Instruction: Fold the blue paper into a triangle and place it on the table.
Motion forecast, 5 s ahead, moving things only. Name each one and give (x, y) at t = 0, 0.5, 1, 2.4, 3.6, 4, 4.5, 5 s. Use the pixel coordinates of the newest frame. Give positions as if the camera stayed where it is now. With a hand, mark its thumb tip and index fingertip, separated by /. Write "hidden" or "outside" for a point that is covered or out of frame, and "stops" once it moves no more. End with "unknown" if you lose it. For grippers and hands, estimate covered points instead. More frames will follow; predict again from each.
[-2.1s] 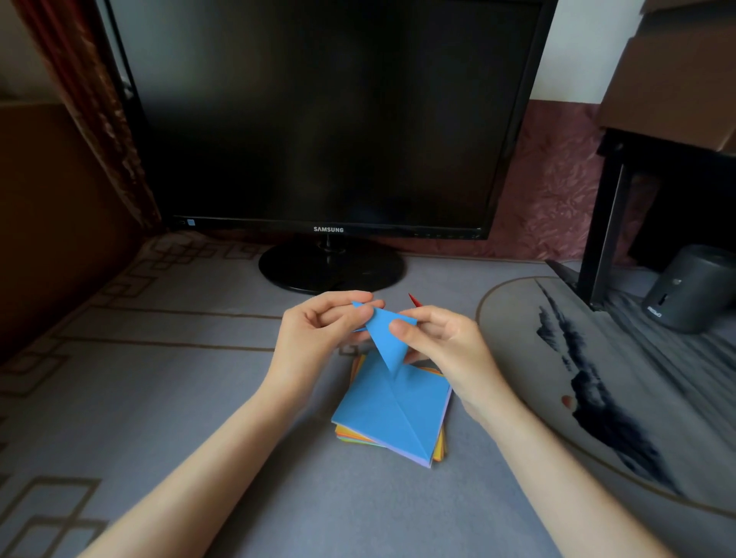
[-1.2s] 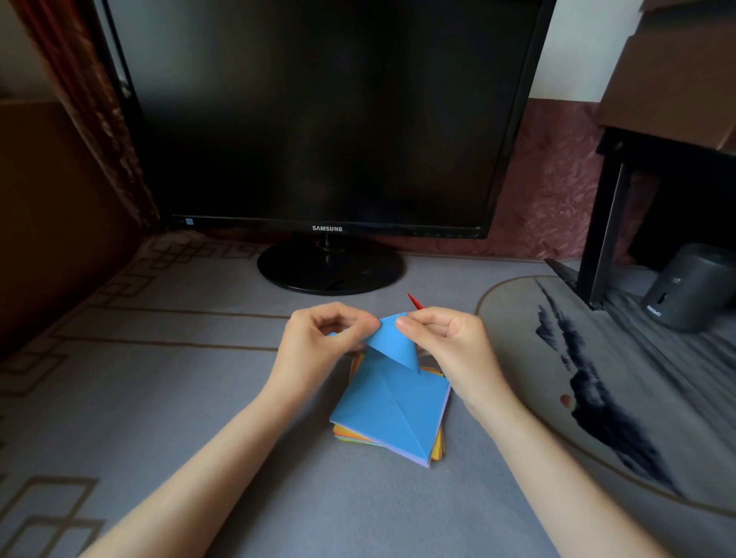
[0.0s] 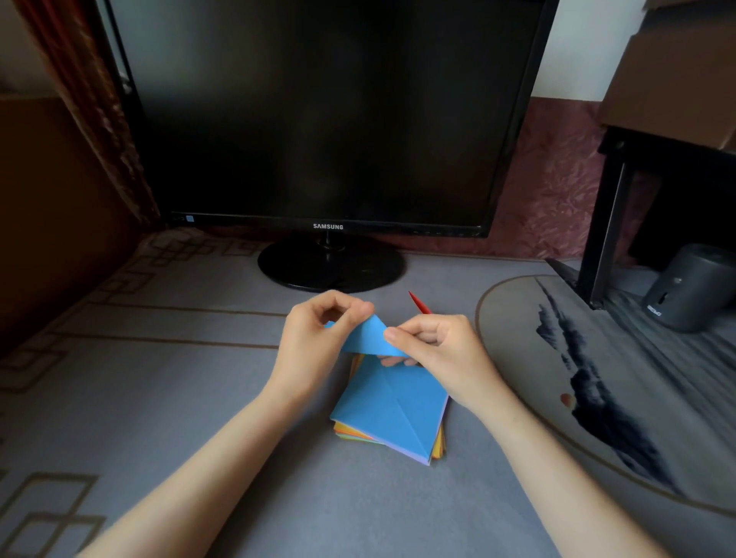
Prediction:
blue origami paper: (367, 338) (357, 338) (316, 336) hidden (289, 328) stops
blue origami paper: (391, 405) (391, 405) (389, 404) (380, 326) (384, 307) (398, 306) stops
left hand: (370, 306)/(370, 316) (356, 301)/(356, 314) (318, 306)/(311, 310) (361, 315)/(365, 308) (384, 331)/(377, 315) (389, 338)/(394, 315) stops
right hand: (387, 332)/(383, 340) (377, 337)/(402, 366) (372, 390)/(385, 353) (391, 360)/(381, 340) (398, 327)/(402, 311) (398, 323)/(399, 334) (399, 325)/(403, 338) (447, 287)/(440, 306)

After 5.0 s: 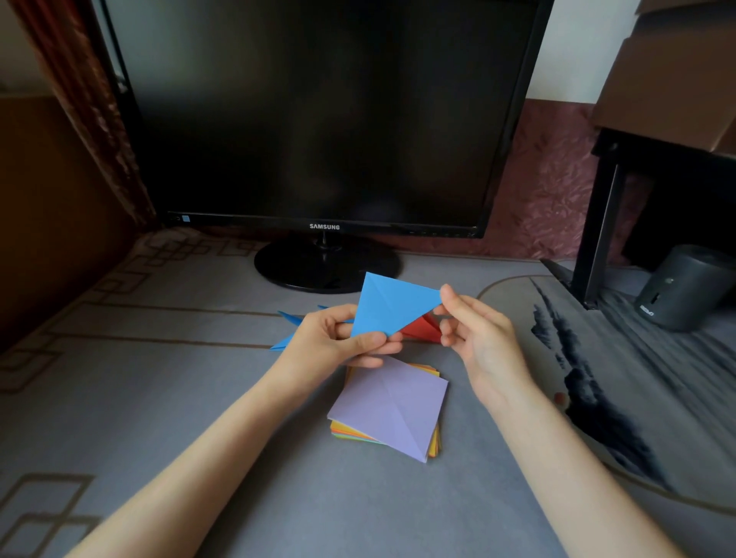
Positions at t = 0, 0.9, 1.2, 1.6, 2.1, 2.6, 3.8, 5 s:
blue origami paper: (389, 306) (379, 326) (378, 314) (395, 302) (380, 331) (395, 330) (397, 322) (394, 330)
left hand: (386, 338)/(393, 319) (362, 314)/(366, 310) (362, 313)/(368, 307) (377, 323)/(388, 317) (364, 305)/(366, 293) (369, 305)/(370, 304) (371, 307)/(367, 306) (376, 319)/(368, 329)
right hand: (443, 287)/(436, 306) (406, 323)/(398, 309) (390, 339)/(384, 329) (409, 308)/(408, 301) (392, 324)/(393, 309) (394, 317)/(391, 317) (407, 308)/(399, 307) (400, 317)/(394, 327)

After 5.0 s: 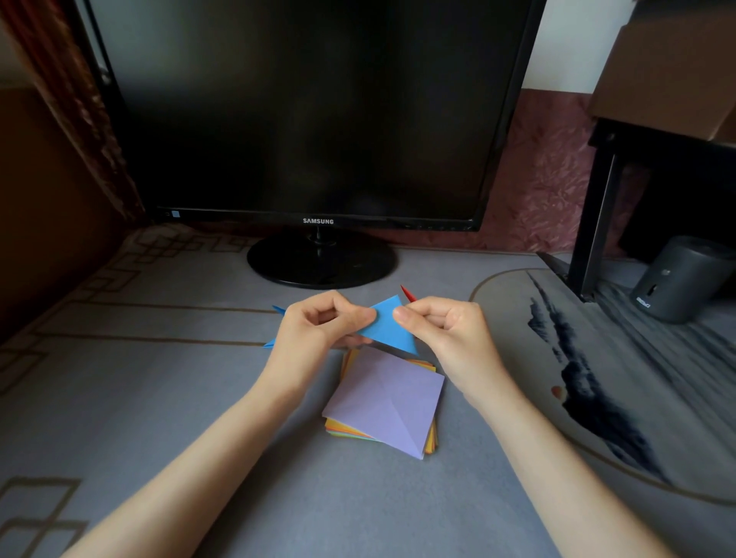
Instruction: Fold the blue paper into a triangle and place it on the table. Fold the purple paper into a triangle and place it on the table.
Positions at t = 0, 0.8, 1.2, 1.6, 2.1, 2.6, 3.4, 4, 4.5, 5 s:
blue origami paper: (389, 326) (355, 331) (356, 334) (361, 334) (406, 332) (399, 331) (391, 330) stops
purple origami paper: (385, 400) (385, 400) (385, 400) (385, 400) (385, 400) (381, 393) (377, 387) (380, 380) (371, 350) (362, 344)
left hand: (371, 315)/(363, 325) (357, 295)/(352, 315) (359, 297)/(356, 318) (360, 297)/(357, 318) (379, 334)/(362, 339) (380, 373)/(367, 342) (379, 373)/(368, 326) (375, 349)/(362, 342) (364, 324)/(364, 326) (358, 318)/(358, 322)
right hand: (395, 313)/(390, 322) (375, 330)/(370, 346) (378, 328)/(396, 360) (384, 313)/(397, 334) (422, 340)/(426, 337) (419, 319)/(423, 328) (384, 370)/(387, 341) (393, 346)/(395, 344) (382, 335)/(384, 289) (382, 383)/(362, 348)

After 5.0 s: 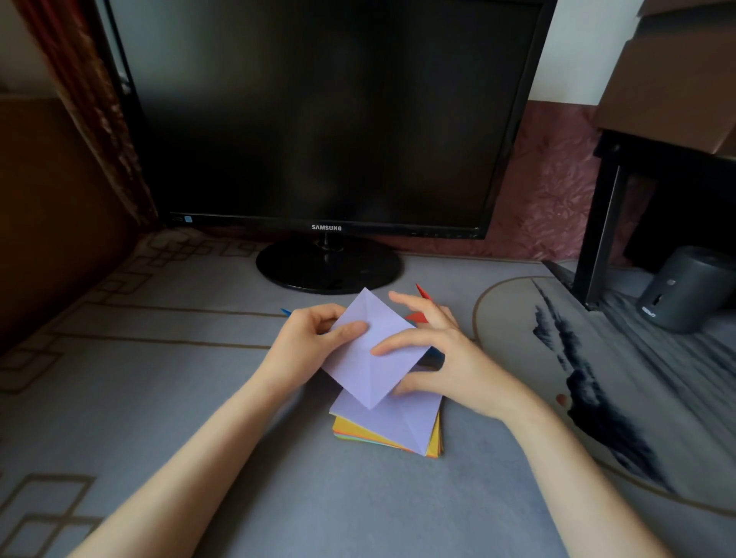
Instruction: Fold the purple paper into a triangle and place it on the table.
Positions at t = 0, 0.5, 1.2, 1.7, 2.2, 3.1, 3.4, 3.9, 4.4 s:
purple origami paper: (370, 349) (390, 327) (393, 333) (383, 308) (383, 308) (403, 323) (394, 337) (391, 311) (390, 342)
left hand: (365, 324)/(365, 327) (394, 331)/(393, 331) (396, 357)/(391, 339) (391, 332)/(390, 317) (391, 334)/(388, 315) (388, 309)/(400, 323) (382, 332)/(388, 331) (373, 324)/(391, 321) (375, 315)/(380, 306)
right hand: (389, 387)/(369, 353) (403, 328)/(410, 320) (403, 330)/(409, 326) (396, 327)/(400, 335) (438, 292)/(416, 302) (413, 320)/(405, 317) (402, 324)/(400, 317) (410, 316)/(407, 318) (400, 329)/(400, 321)

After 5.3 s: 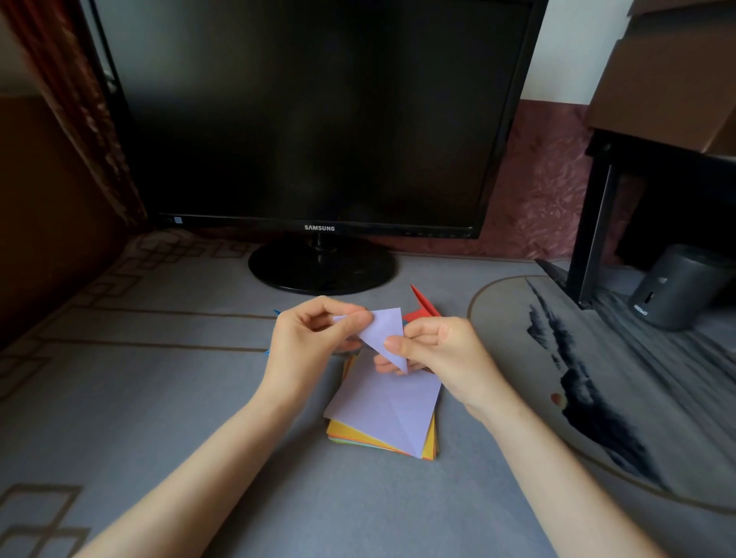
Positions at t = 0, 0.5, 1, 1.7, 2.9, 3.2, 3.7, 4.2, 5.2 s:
purple origami paper: (384, 331) (387, 334) (415, 312) (431, 331) (446, 299) stops
purple origami paper: (384, 404) (384, 404) (384, 404) (387, 397) (375, 345) (370, 341) (385, 327) (385, 329) (395, 311)
left hand: (367, 317)/(365, 317) (366, 320)/(366, 324) (377, 331)/(372, 330) (387, 384)/(384, 337) (363, 320)/(361, 319) (360, 320)/(360, 318) (365, 302)/(385, 322) (384, 345)/(381, 325) (389, 346)/(388, 305)
right hand: (387, 343)/(387, 349) (403, 331)/(400, 334) (440, 313)/(433, 314) (452, 324)/(448, 327) (418, 346)/(375, 319) (388, 370)/(367, 349) (395, 330)/(399, 325) (403, 321)/(408, 320) (398, 324)/(399, 335)

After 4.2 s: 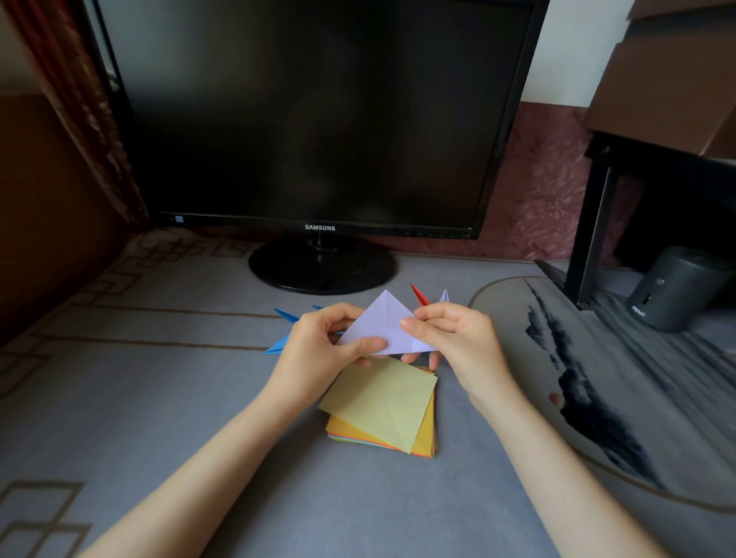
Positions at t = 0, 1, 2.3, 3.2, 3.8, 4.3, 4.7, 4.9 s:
purple origami paper: (385, 328) (395, 310) (388, 313) (383, 313) (379, 318) (397, 302) (404, 309) (391, 329)
left hand: (384, 344)/(381, 325) (389, 345)/(388, 304) (396, 343)/(395, 317) (389, 337)/(384, 316) (356, 314)/(363, 311) (373, 321)/(386, 319) (382, 326)/(397, 333) (365, 304)/(375, 293)
right hand: (402, 321)/(408, 320) (398, 324)/(399, 335) (424, 297)/(417, 317) (394, 327)/(392, 329) (414, 326)/(402, 312) (410, 309)/(407, 311) (420, 305)/(421, 293) (406, 317)/(401, 307)

